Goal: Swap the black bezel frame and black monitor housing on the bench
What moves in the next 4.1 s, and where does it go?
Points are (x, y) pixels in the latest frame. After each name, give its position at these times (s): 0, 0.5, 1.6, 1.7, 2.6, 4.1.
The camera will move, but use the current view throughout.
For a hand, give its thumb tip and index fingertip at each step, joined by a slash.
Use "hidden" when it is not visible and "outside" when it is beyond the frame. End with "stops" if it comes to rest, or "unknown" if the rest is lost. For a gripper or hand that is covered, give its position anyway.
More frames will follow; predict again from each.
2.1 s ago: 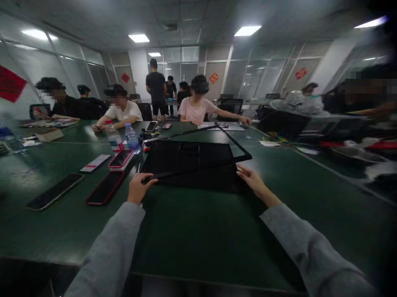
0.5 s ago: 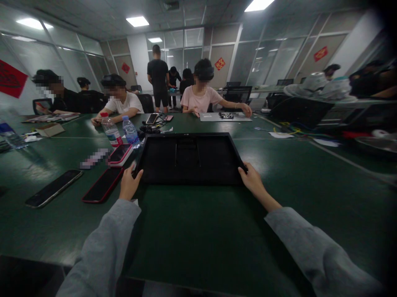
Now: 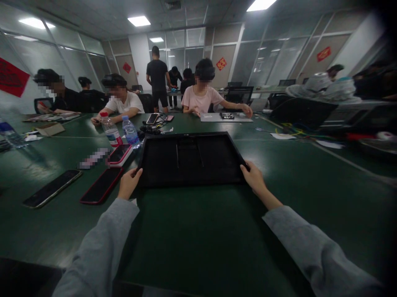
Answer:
left hand: (141, 170)/(138, 169) (140, 168)/(137, 170) (141, 168)/(138, 170) (141, 168)/(138, 170) (153, 173)/(154, 165) (145, 171)/(135, 162)
right hand: (241, 165)/(240, 161) (241, 166)/(240, 160) (241, 167)/(240, 160) (241, 167)/(240, 160) (224, 172)/(218, 164) (227, 172)/(226, 160)

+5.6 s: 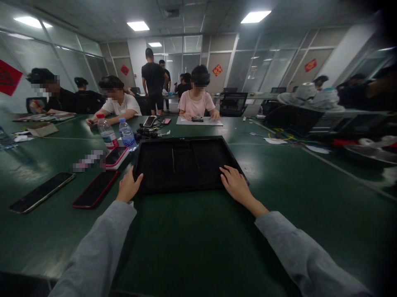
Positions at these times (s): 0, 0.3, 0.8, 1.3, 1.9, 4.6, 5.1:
black monitor housing: (186, 163) (186, 163) (186, 163) (186, 163) (186, 163) hidden (330, 173)
left hand: (141, 174)/(133, 166) (139, 172)/(134, 166) (138, 172)/(134, 166) (137, 173)/(134, 166) (137, 173)/(135, 167) (131, 171)/(132, 168) (132, 171)/(132, 168)

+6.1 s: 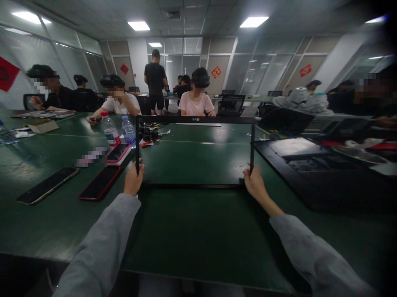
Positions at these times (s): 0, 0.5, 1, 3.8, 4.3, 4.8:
black bezel frame: (195, 153) (189, 166) (189, 169) stops
left hand: (143, 165)/(141, 159) (144, 172)/(143, 169) (145, 173)/(143, 169) unknown
right hand: (246, 170)/(247, 165) (238, 174)/(237, 172) (238, 175)/(237, 172) unknown

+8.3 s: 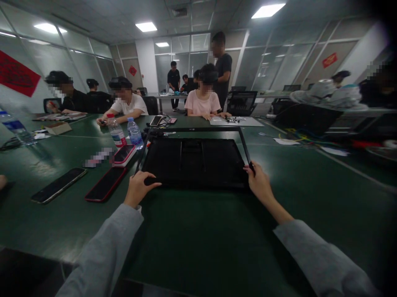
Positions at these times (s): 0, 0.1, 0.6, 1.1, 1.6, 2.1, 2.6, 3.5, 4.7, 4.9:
black bezel frame: (194, 156) (195, 154) (195, 157) (194, 160) (194, 161) (193, 161) (194, 163) (193, 164) stops
left hand: (160, 183)/(154, 178) (160, 184)/(154, 179) (161, 187)/(155, 181) (161, 186)/(157, 182) (161, 186)/(157, 182) (161, 187)/(156, 182) (161, 186)/(157, 182) (143, 175)/(141, 168) (176, 173)/(175, 165) (176, 173)/(174, 165)

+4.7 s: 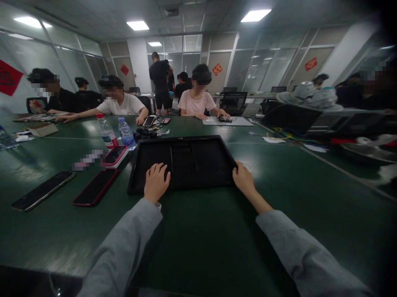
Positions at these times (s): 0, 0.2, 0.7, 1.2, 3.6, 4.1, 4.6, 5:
black bezel frame: (183, 163) (183, 163) (182, 163) (182, 163) hidden hidden (290, 148) (222, 145)
black monitor housing: (183, 163) (183, 164) (182, 164) (182, 164) hidden hidden (323, 173) (323, 173)
left hand: (169, 173)/(168, 165) (168, 174)/(167, 166) (167, 174)/(167, 166) (165, 175)/(167, 169) (130, 173)/(133, 172) (131, 174)/(134, 173) (132, 174)/(134, 173) (132, 170)/(127, 163)
right hand: (235, 168)/(235, 162) (233, 167)/(232, 158) (184, 177)/(183, 166) (184, 176)/(183, 168) unknown

